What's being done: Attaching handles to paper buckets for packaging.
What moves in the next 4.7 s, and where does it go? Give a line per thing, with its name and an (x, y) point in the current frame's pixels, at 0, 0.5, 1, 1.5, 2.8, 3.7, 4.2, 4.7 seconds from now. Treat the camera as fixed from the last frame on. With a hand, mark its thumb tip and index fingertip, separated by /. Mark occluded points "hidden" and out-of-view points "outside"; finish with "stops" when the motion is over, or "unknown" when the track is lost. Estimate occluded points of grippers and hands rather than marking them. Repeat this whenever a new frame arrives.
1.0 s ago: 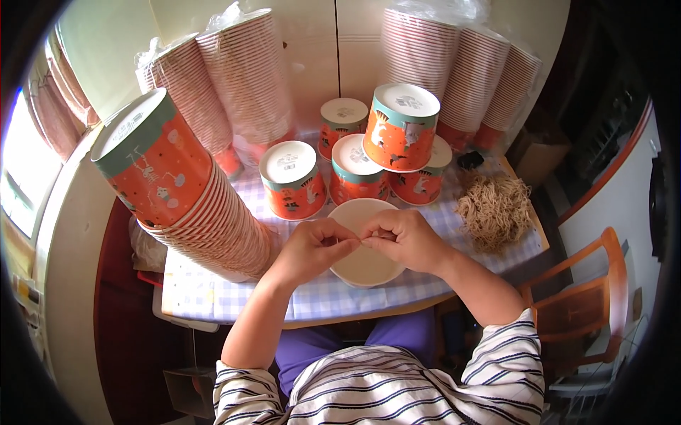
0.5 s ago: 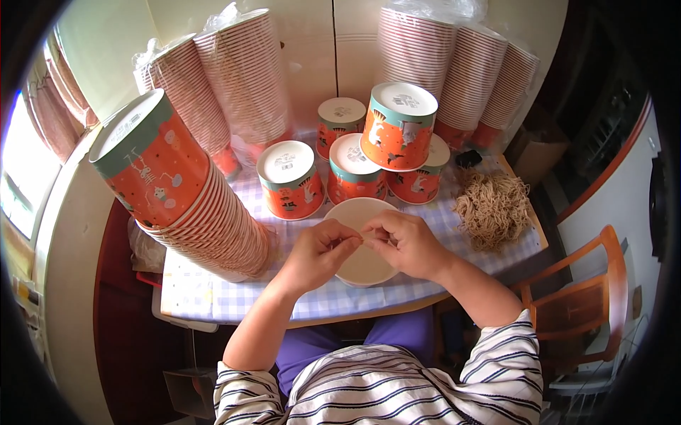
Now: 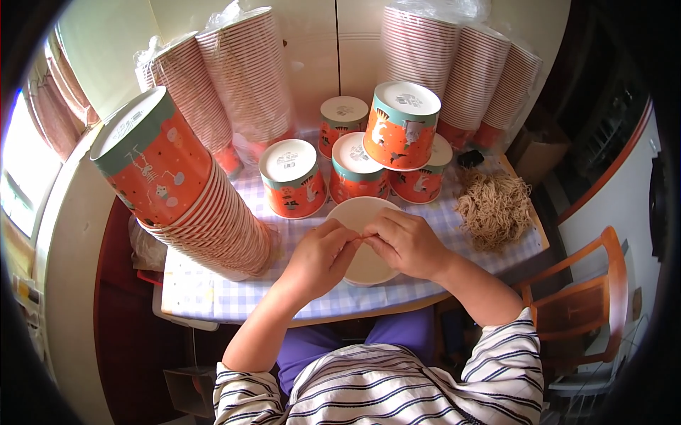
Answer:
open orange paper bucket with white interior: (367, 243) (367, 243) (367, 243) (367, 243) (368, 246) (378, 227) (383, 222) (381, 221)
short tan twine handle: (360, 237) (344, 227) (330, 219) (333, 217) hidden (351, 272) stops
left hand: (357, 245)/(359, 240) (334, 239)/(338, 230) (315, 224)/(319, 214) (322, 222)/(327, 216) (323, 232)/(325, 235) (337, 274)/(345, 276) (339, 273)/(346, 274) (351, 285)/(352, 278)
right hand: (369, 240)/(371, 232) (352, 234)/(349, 226) (346, 225)/(348, 225) (342, 222)/(347, 222) (356, 234)/(358, 226) (354, 289)/(352, 284) (361, 282)/(362, 280) (354, 280)/(359, 275)

